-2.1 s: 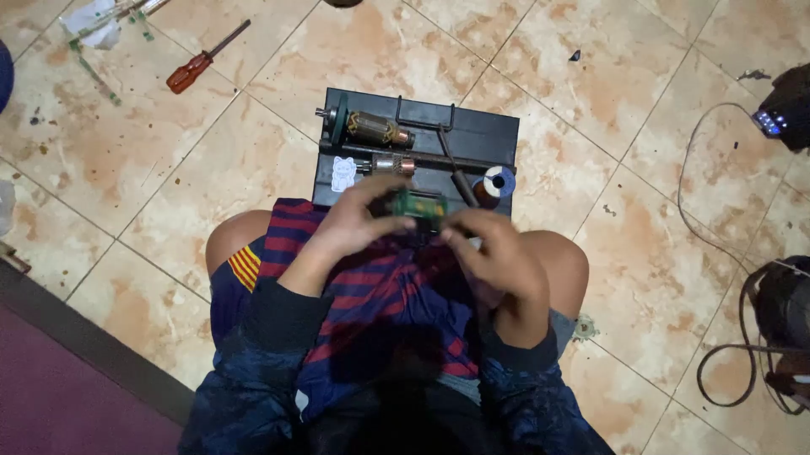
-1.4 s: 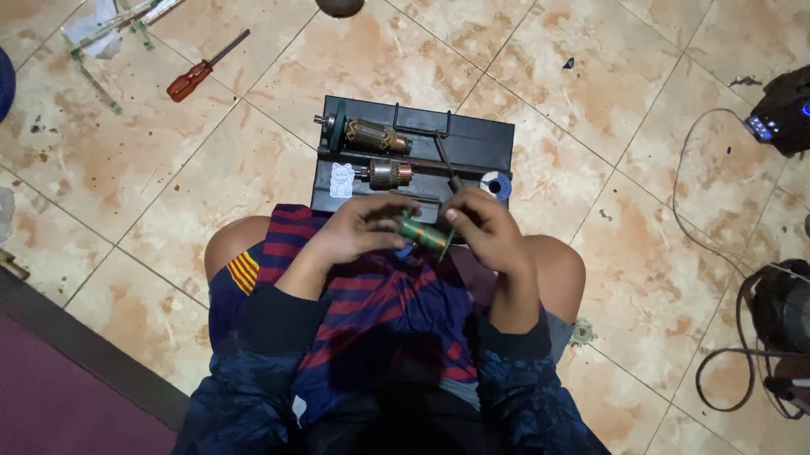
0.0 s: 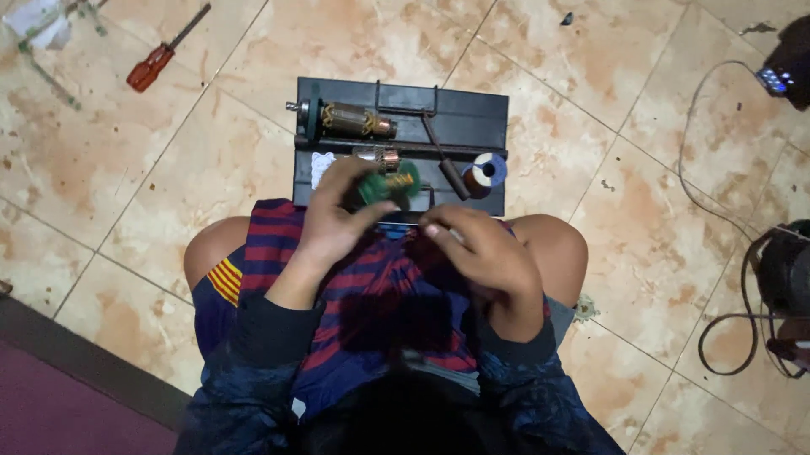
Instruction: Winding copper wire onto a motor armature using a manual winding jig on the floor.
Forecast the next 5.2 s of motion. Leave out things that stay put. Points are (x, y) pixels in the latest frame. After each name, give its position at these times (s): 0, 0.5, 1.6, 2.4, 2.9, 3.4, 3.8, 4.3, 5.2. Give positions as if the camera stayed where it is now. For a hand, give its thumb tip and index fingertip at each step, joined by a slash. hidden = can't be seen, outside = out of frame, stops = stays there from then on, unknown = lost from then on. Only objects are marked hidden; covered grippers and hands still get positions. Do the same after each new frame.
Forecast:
green spool of copper wire: (391, 185) (372, 195) (382, 188) (396, 200) (404, 223) (399, 207) (387, 194) (406, 194) (384, 177)
left hand: (396, 210)/(378, 166) (381, 215)/(360, 179) (379, 204)/(361, 166) (400, 223)/(385, 180) (383, 202)/(391, 195) (391, 219)/(389, 184) (381, 215)/(364, 189) (396, 220)/(385, 215) (370, 199)/(361, 165)
right hand: (431, 228)/(424, 228) (412, 241)/(416, 246) (417, 229)/(417, 233) (427, 233)/(425, 230) (429, 195)/(419, 191) (427, 208)/(421, 207) (415, 208)/(405, 208) (404, 201)/(408, 196) (400, 228)/(403, 217)

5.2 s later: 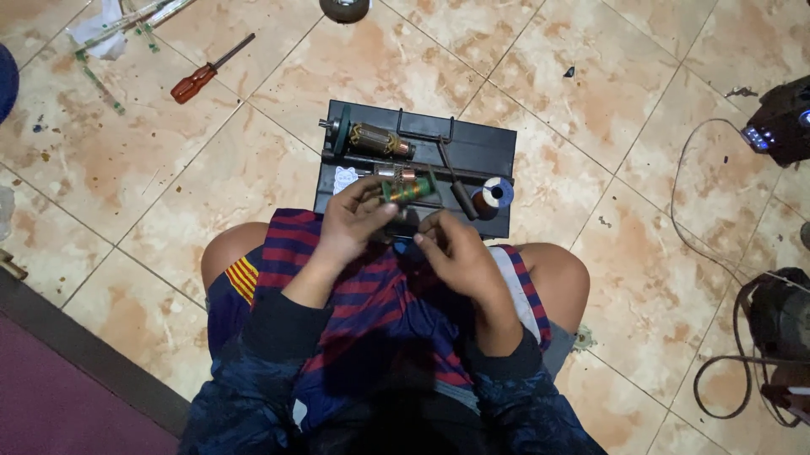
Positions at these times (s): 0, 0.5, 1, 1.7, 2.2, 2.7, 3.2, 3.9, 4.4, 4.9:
green spool of copper wire: (408, 191) (415, 197) (417, 234) (411, 234) (408, 203) (412, 197) (418, 228) (418, 249) (418, 201) (413, 196)
left hand: (393, 210)/(387, 178) (401, 209)/(394, 182) (402, 230)/(402, 199) (405, 254)/(403, 215) (401, 224)/(390, 190) (396, 208)/(391, 178) (401, 226)/(403, 197) (401, 270)/(411, 234) (419, 228)/(405, 189) (401, 205)/(392, 175)
right hand: (420, 240)/(422, 230) (423, 248)/(411, 248) (437, 242)/(431, 238) (447, 225)/(448, 223) (435, 241)/(429, 236) (435, 249)/(430, 250) (440, 239)/(435, 237) (443, 225)/(441, 223) (445, 231)/(439, 232) (434, 236)/(428, 228)

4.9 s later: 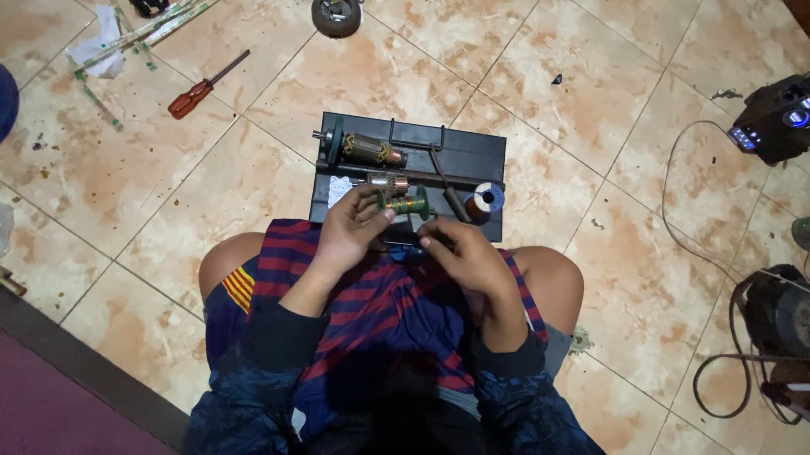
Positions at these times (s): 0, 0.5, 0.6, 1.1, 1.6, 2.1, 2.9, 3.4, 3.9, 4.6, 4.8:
green spool of copper wire: (404, 205) (411, 209) (410, 222) (409, 218) (414, 252) (413, 266) (411, 219) (405, 232) (408, 222) (405, 214) (413, 260)
left hand: (392, 214)/(382, 185) (402, 222)/(390, 192) (391, 219)/(391, 193) (400, 242)/(396, 202) (402, 267)/(406, 232) (396, 276)/(413, 242) (405, 242)/(399, 202) (405, 256)/(400, 222) (402, 245)/(394, 207) (397, 234)/(389, 195) (397, 274)/(406, 238)
right hand: (425, 242)/(419, 236) (434, 243)/(429, 241) (429, 246)/(426, 255) (437, 242)/(433, 243) (443, 241)/(440, 241) (440, 236)/(440, 241) (437, 242)/(437, 244) (449, 239)/(446, 236) (442, 241)/(443, 241) (434, 249)/(433, 249) (448, 230)/(446, 228)

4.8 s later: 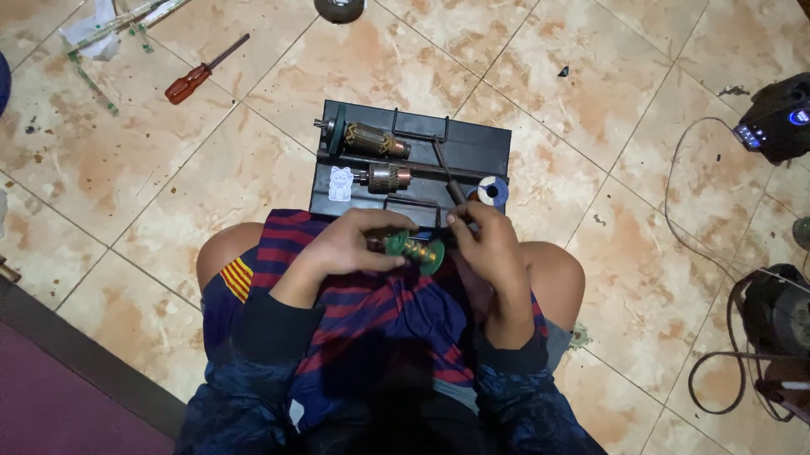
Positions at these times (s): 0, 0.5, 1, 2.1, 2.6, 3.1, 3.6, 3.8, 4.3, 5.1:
green spool of copper wire: (416, 252) (418, 232) (414, 231) (413, 235) (417, 243) (413, 244) (417, 253) (413, 212) (411, 219) (415, 233)
left hand: (401, 266)/(410, 229) (406, 260)/(404, 225) (401, 255)/(413, 225) (402, 258)/(409, 224) (406, 265)/(413, 234) (398, 266)/(406, 234) (404, 274)/(410, 233) (405, 233)/(400, 192) (396, 246)/(402, 208) (397, 245)/(402, 203)
right hand: (453, 222)/(450, 221) (449, 229)/(447, 222) (445, 226)/(444, 223) (447, 232)/(448, 229) (446, 226)/(448, 227) (440, 235)/(442, 233) (446, 226)/(448, 224) (435, 241)/(435, 237) (441, 243)/(440, 242) (443, 235)/(443, 235)

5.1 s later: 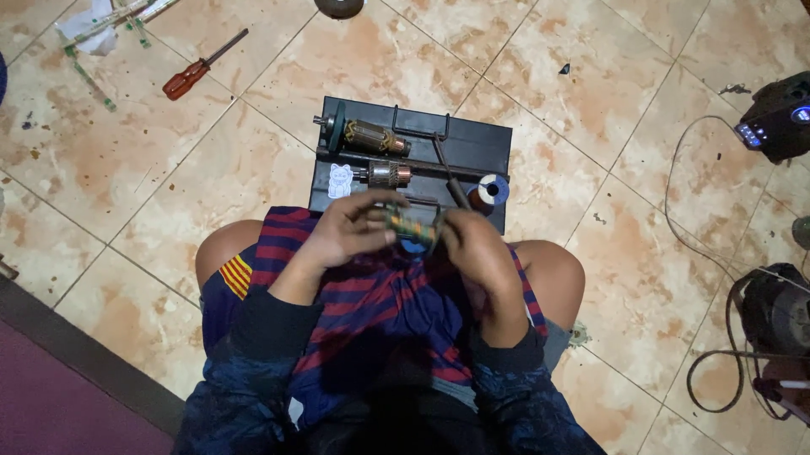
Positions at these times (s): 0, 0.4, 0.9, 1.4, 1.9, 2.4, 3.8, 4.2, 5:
green spool of copper wire: (413, 227) (408, 199) (413, 216) (416, 214) (413, 210) (411, 206) (404, 235) (414, 228) (408, 237)
left hand: (395, 239)/(400, 197) (399, 222)/(391, 182) (399, 228)/(396, 189) (405, 238)/(397, 198) (406, 238)/(401, 204) (405, 236)/(399, 203) (400, 264)/(402, 231) (400, 237)/(407, 203) (393, 254)/(415, 222)
right hand: (441, 229)/(441, 229) (435, 233)/(433, 232) (435, 244)/(431, 246) (435, 238)/(444, 221) (437, 236)/(442, 219) (432, 241)/(441, 221) (434, 234)/(444, 215) stops

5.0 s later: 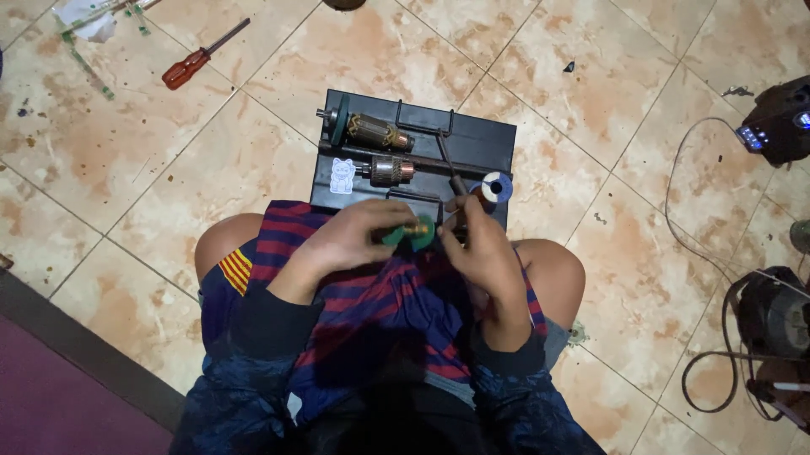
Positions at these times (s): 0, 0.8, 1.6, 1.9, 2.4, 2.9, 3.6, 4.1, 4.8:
green spool of copper wire: (410, 233) (407, 231) (413, 204) (414, 238) (409, 213) (418, 211) (430, 244) (431, 237) (415, 222)
left hand: (395, 250)/(418, 218) (386, 230)/(396, 201) (406, 223)/(400, 193) (407, 259)/(411, 230) (406, 238)/(403, 204) (413, 235)/(416, 193) (413, 263)/(426, 221) (416, 260)/(426, 219) (410, 248)/(412, 210)
right hand: (445, 234)/(448, 209) (438, 244)/(437, 221) (438, 247)/(442, 218) (450, 230)/(455, 206) (448, 238)/(455, 211) (447, 242)/(452, 216) (448, 233)/(452, 209) stops

